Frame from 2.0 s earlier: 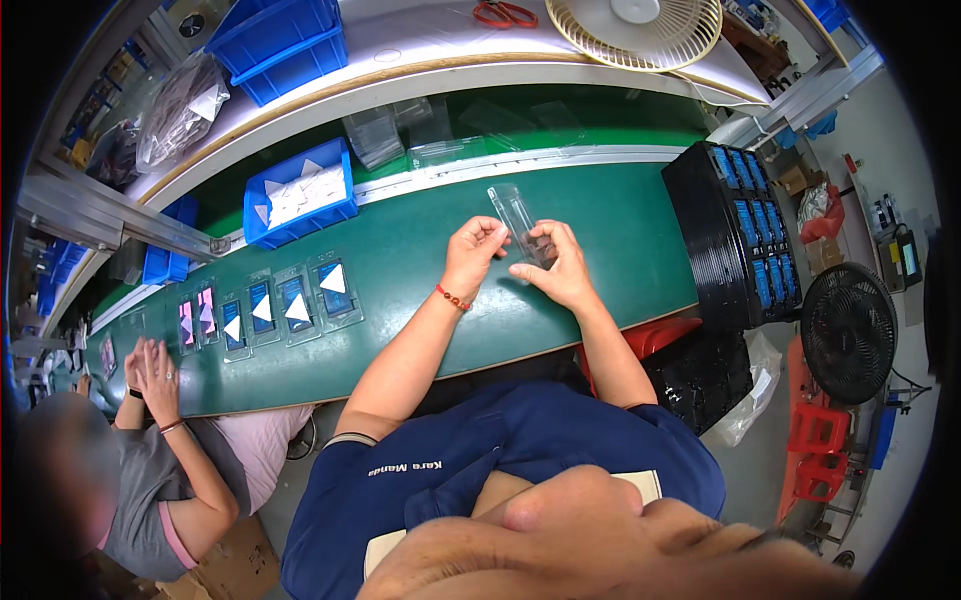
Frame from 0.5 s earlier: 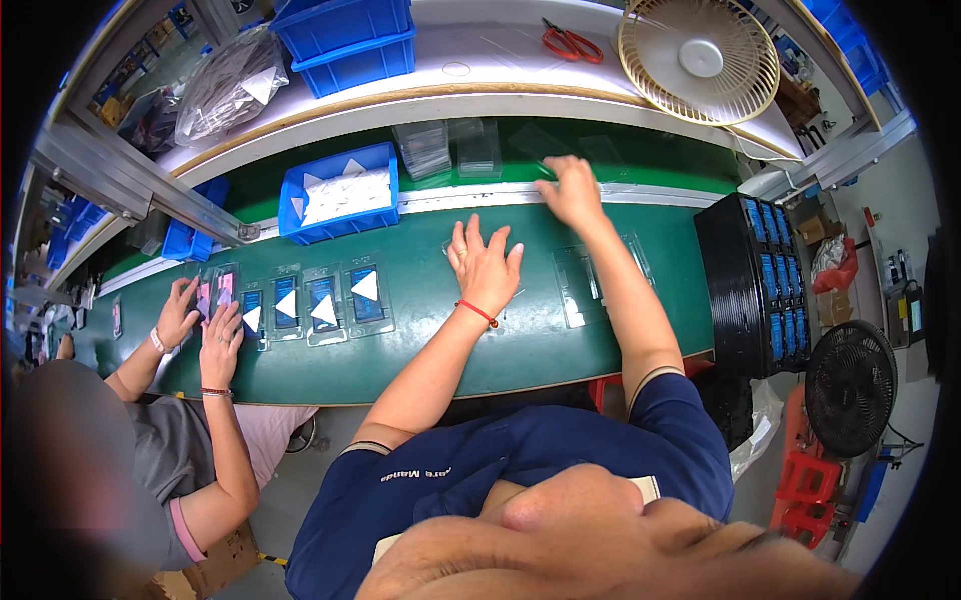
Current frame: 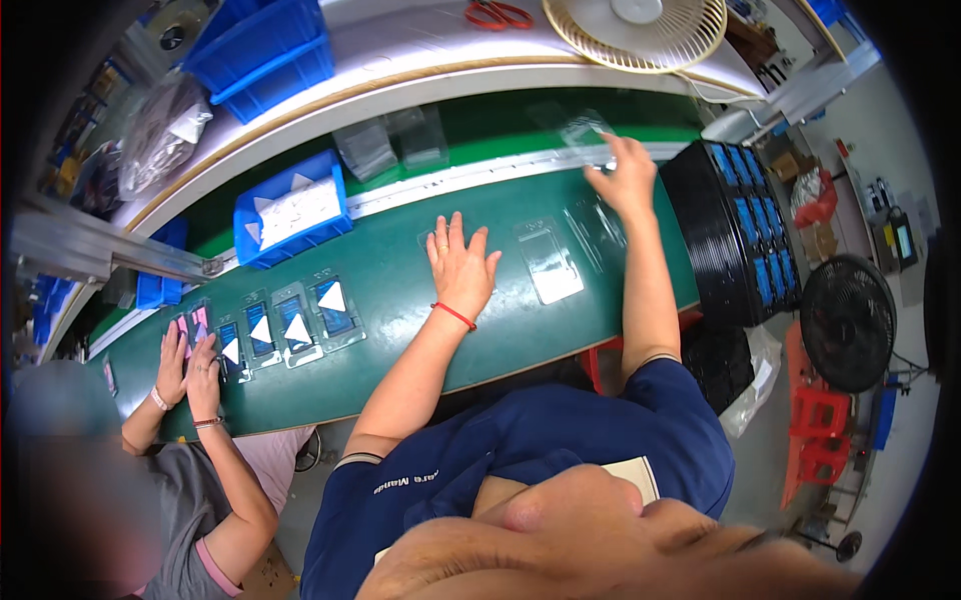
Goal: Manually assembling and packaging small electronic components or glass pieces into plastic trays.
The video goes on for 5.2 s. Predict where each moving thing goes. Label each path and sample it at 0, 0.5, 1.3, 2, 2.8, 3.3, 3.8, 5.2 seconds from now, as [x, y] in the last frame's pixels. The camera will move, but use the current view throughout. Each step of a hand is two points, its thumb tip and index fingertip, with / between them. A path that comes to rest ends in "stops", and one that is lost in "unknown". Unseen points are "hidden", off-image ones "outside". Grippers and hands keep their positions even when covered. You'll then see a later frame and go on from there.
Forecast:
clear plastic tray: hidden hidden [525, 255] [523, 246] [527, 242] [511, 240] [510, 248] [511, 257]
clear plastic tray: [589, 138] [623, 216] [639, 212] [632, 222] stops
left hand: [494, 256]/[483, 230] [515, 258]/[502, 231] [543, 311]/[539, 266] [532, 285]/[527, 256] [529, 280]/[523, 264] [525, 274]/[521, 263] [510, 269]/[506, 261] [516, 316]/[505, 274]
right hand: [591, 171]/[604, 138] [594, 187]/[613, 166] [634, 233]/[639, 212] [779, 267]/[785, 254] [773, 274]/[785, 260] [765, 267]/[775, 251] [759, 214]/[769, 200] [502, 297]/[493, 264]

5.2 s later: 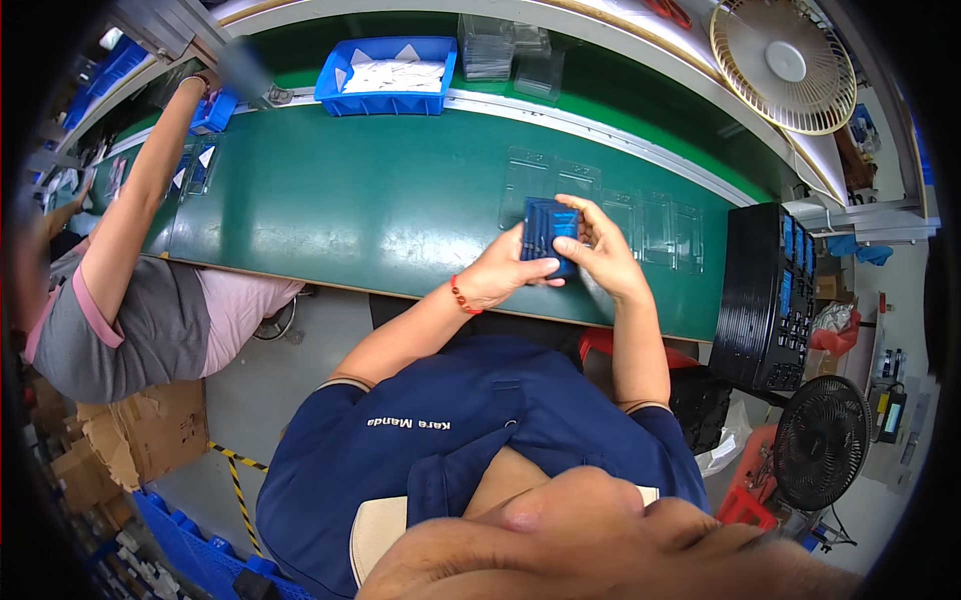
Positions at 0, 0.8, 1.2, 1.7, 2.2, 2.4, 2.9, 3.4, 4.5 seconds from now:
blue-labelled black battery: [553, 235] [523, 202] [531, 200] [543, 199] stops
blue-labelled black battery: hidden [478, 200] [521, 207] [592, 209] [603, 205] stops
blue-labelled black battery: hidden hidden [478, 211] [545, 224] [571, 231] [634, 225] [611, 235] [607, 276] hidden
blue-labelled black battery: hidden hidden hidden hidden [535, 223] [565, 232] [576, 244] [610, 243] [629, 236]
blue-labelled black battery: hidden hidden hidden hidden [523, 221] [556, 226] [567, 236] [585, 228] [598, 222]
left hand: [559, 263]/[564, 222] [479, 231]/[478, 196] [497, 233]/[490, 202] [545, 236]/[549, 213] [562, 243]/[553, 220] [580, 243]/[582, 225] [584, 256]/[589, 233] [601, 252]/[601, 229] [604, 247]/[595, 201]
right hand: [554, 239]/[558, 207] [531, 207]/[532, 176] [518, 216]/[524, 173] [576, 222]/[584, 188] [574, 233]/[588, 197] [628, 228]/[650, 196] [616, 242]/[625, 222] [626, 235]/[627, 236] [642, 233]/[653, 225]

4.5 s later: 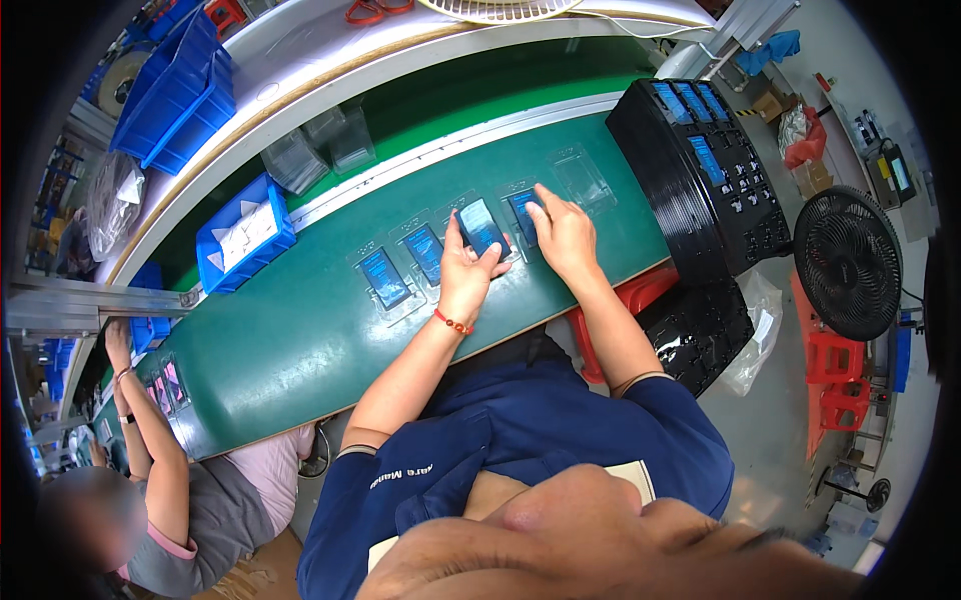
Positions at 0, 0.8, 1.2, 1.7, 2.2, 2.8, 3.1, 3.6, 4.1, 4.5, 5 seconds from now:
clear plastic tray: [478, 240] [471, 232] [404, 271] stops
clear plastic tray: [583, 181] [583, 181] [568, 218] [560, 208] [530, 206] [504, 211] [491, 213] [496, 211] [496, 210] [497, 210] [493, 222]
blue-labelled black battery: hidden [467, 225] [403, 269] stops
blue-labelled black battery: [527, 216] [493, 230] stops
blue-labelled black battery: [482, 229] [567, 203] [570, 217] [559, 207] [533, 202] [509, 207] [497, 210] [501, 211] [499, 208] [497, 207] [494, 217]
white triangular pick: hidden hidden hidden hidden hidden hidden hidden hidden hidden [219, 228] [266, 259]
left hand: [501, 248]/[469, 212] [541, 265]/[509, 210] unknown
right hand: [528, 210]/[535, 194] [571, 202]/[570, 180] [574, 216]/[568, 198] [566, 209]/[562, 196] [539, 201]/[539, 194] [519, 209]/[521, 197] [508, 210]/[508, 195] [510, 216]/[509, 201] [505, 212]/[504, 196] [505, 206]/[504, 192] [406, 222]/[404, 200]

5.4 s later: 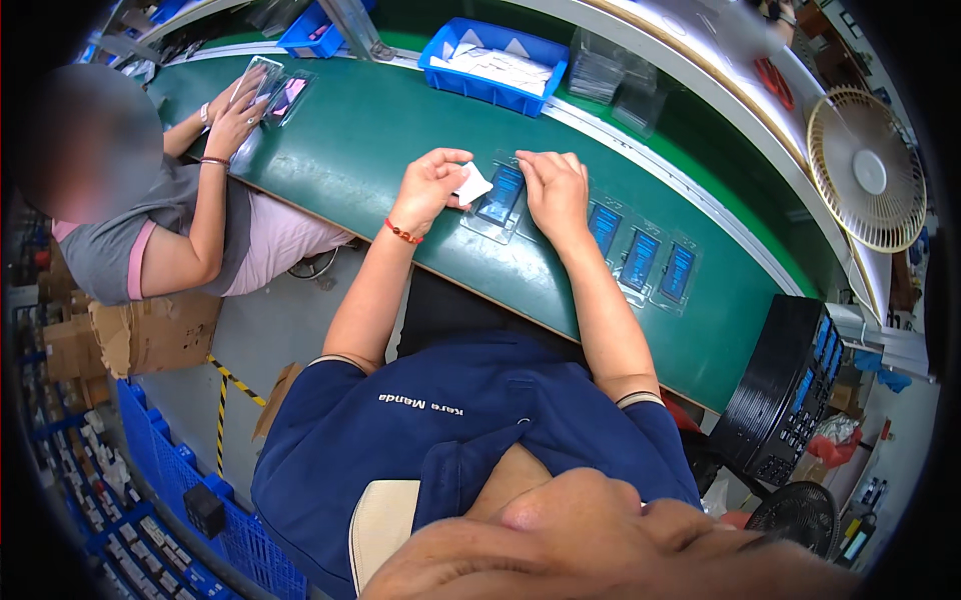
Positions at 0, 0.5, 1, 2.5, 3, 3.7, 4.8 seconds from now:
clear plastic tray: [499, 198] [499, 198] [499, 198] [499, 198] [471, 178] [336, 121] [336, 121]
clear plastic tray: [541, 207] [541, 207] [541, 207] [541, 207] [519, 184] hidden [373, 125]
clear plastic tray: [599, 234] [599, 234] [599, 234] [599, 234] [562, 216] [414, 141] [407, 144]
clear plastic tray: [638, 262] [638, 262] [638, 262] [638, 262] [603, 243] [451, 161] [451, 161]
clear plastic tray: [676, 274] [676, 274] [676, 274] [676, 274] [648, 251] [499, 174] [499, 174]
blue-labelled black battery: [500, 195] [500, 195] [500, 195] [500, 195] [471, 175] [337, 120] [337, 120]
blue-labelled black battery: [556, 202] [556, 202] [556, 202] [556, 202] [522, 180] hidden [376, 120]
blue-labelled black battery: [601, 231] [601, 231] [601, 231] [601, 231] [562, 215] [417, 139] [408, 143]
blue-labelled black battery: [640, 259] [640, 259] [640, 259] [640, 259] [603, 240] [452, 159] [452, 159]
blue-labelled black battery: [676, 271] [676, 271] [676, 271] [676, 271] [648, 249] [500, 171] [500, 171]
white triangular pick: hidden hidden hidden [501, 188] [470, 170] [337, 118] [337, 118]
white triangular pick: hidden hidden hidden [558, 208] [520, 192] [416, 140] hidden
white triangular pick: [471, 184] [519, 188] [535, 196] [599, 238] [564, 218] hidden [409, 145]
white triangular pick: hidden hidden hidden [630, 261] [602, 244] [454, 161] [454, 161]
white triangular pick: hidden hidden hidden [669, 277] [610, 237] [500, 176] [500, 176]
clear plastic tray: hidden hidden hidden hidden hidden [645, 103] [640, 205]
left hand: [471, 172]/[474, 160] [517, 179]/[519, 166] [531, 185]/[530, 174] [564, 236]/[566, 210] [535, 225]/[513, 178] [447, 139]/[434, 107] [627, 205]/[626, 193]
right hand: [513, 171]/[517, 158] [527, 193]/[531, 185] [551, 215]/[562, 199] [677, 272]/[685, 270] [583, 292]/[613, 233] [601, 129]/[612, 112] [641, 234]/[675, 220]

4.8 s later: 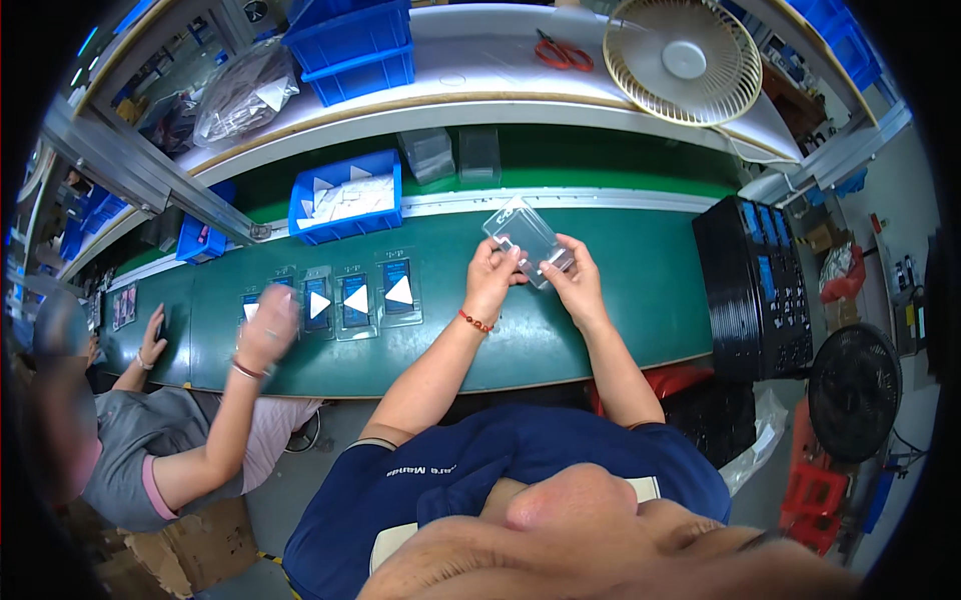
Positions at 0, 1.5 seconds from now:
clear plastic tray: [527, 240] [519, 283]
left hand: [516, 248]/[511, 238] [504, 269]/[505, 275]
right hand: [541, 264]/[563, 231] [535, 287]/[562, 249]

